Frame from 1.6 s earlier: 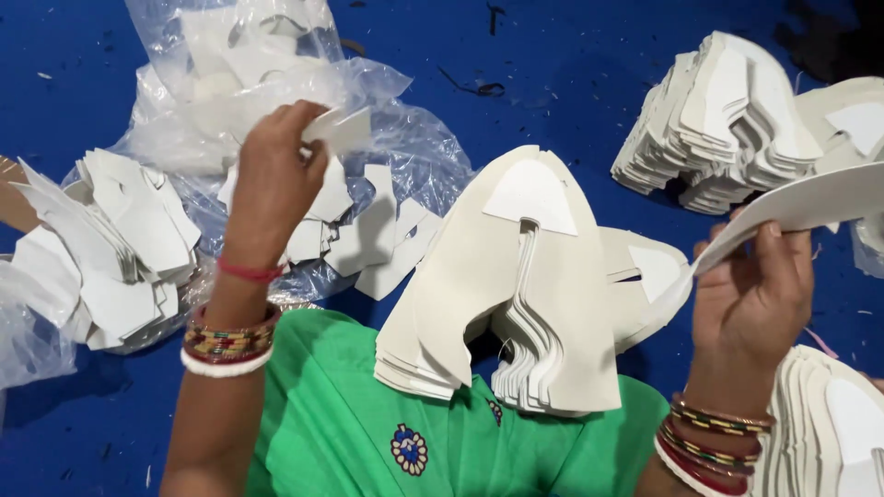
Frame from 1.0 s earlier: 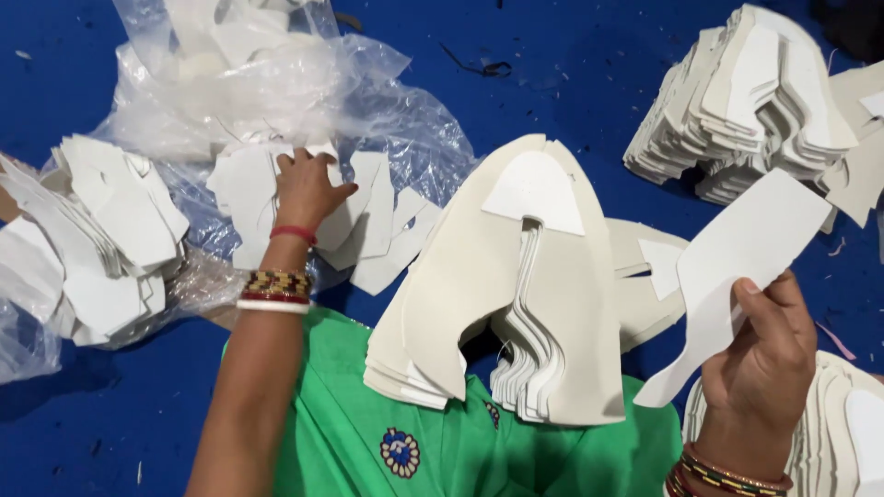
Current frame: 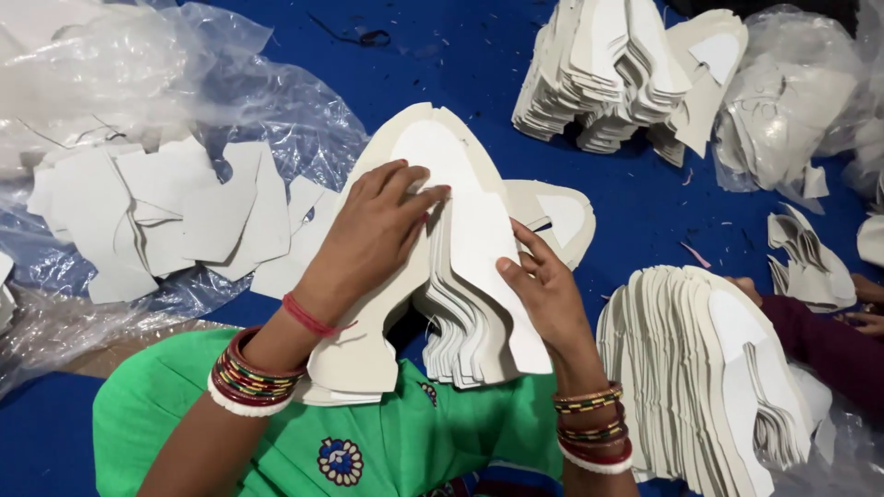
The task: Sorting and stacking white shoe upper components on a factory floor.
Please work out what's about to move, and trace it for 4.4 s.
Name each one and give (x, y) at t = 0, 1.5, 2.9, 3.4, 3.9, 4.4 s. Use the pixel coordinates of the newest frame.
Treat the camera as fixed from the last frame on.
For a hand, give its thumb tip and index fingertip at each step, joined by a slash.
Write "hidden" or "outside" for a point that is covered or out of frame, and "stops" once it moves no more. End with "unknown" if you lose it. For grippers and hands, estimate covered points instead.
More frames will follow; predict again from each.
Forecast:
white shoe side panel: (486, 269) (480, 276) (512, 274) (490, 287) stops
bundle of white side panels: (94, 221) (94, 221) (94, 221) (94, 221) (96, 234) (108, 204)
left hand: (422, 217)/(443, 186) (447, 265)/(444, 199) (446, 262)/(445, 195) (374, 189)/(388, 150) (102, 228)/(48, 239) (55, 190)/(29, 188)
right hand: (497, 262)/(505, 223) (488, 328)/(508, 249) (475, 303)/(522, 249) (452, 250)/(466, 185) (453, 255)/(463, 205) (478, 237)/(461, 200)

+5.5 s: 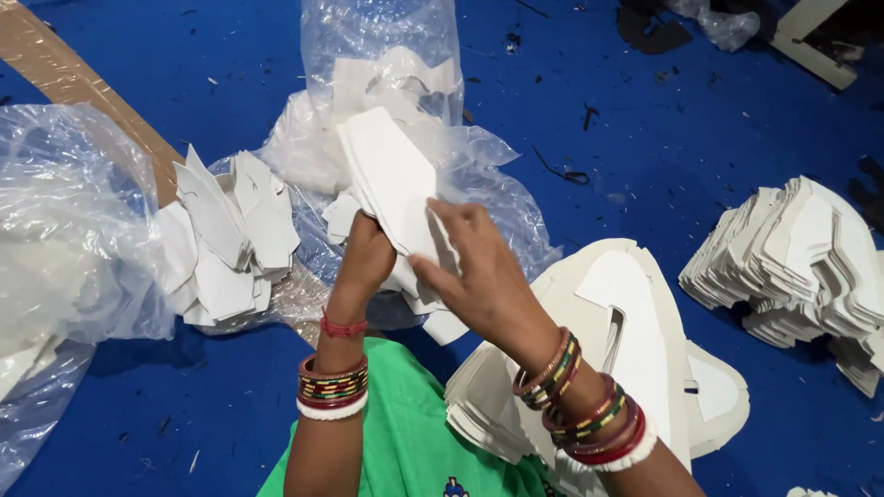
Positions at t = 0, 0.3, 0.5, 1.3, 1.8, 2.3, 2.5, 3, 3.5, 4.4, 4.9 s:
bundle of white side panels: (395, 186) (422, 214) (436, 213) (580, 131) (703, 155) (671, 171) (643, 168) (518, 157) (413, 217) (354, 279) (382, 288)
white cut panel: hidden hidden hidden (442, 222) (462, 208) (473, 259) (436, 268) (458, 255) stops
white shoe side panel: hidden hidden hidden hidden hidden hidden hidden hidden hidden (605, 256) (517, 295)
left hand: (402, 220)/(416, 206) (415, 257)/(419, 195) (431, 256)/(409, 181) (419, 236)/(421, 208) (438, 212)/(447, 196) (466, 229)/(474, 228) (440, 247)/(466, 235) (494, 214)/(499, 174) (405, 280)/(399, 215) (357, 283)/(333, 252) (531, 309)/(530, 278)
right hand: (417, 263)/(435, 200) (425, 275)/(428, 212) (441, 259)/(430, 216) (654, 149)/(642, 126) (766, 163)/(757, 127) (735, 191)/(724, 155) (697, 206)/(687, 172) (515, 236)/(525, 177) (421, 303)/(412, 240) (675, 295)/(649, 246) (615, 377)/(617, 330)

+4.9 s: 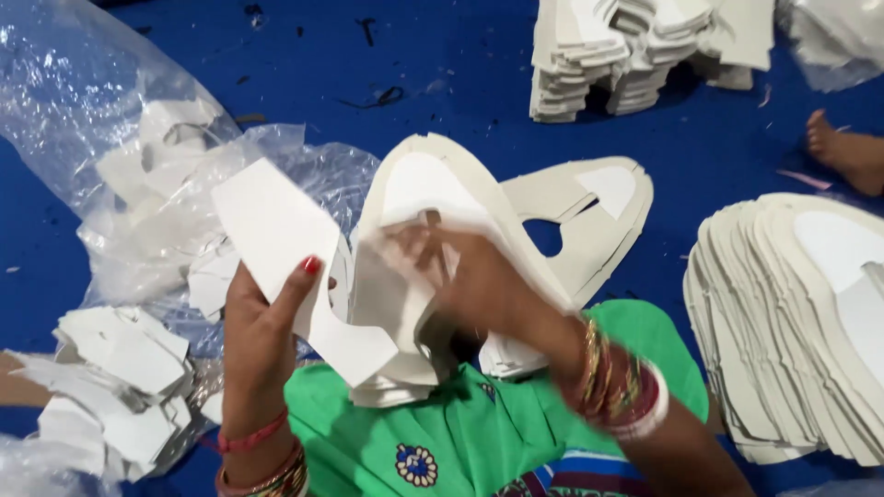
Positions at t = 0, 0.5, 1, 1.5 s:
bundle of white side panels: (230, 332) (248, 323) stops
white shoe side panel: (293, 262) (368, 295) stops
left hand: (310, 265)/(301, 236) (362, 269)/(351, 247) (372, 261)/(351, 236) (371, 262)/(350, 239)
right hand: (392, 275)/(375, 230) (406, 206)/(389, 173) stops

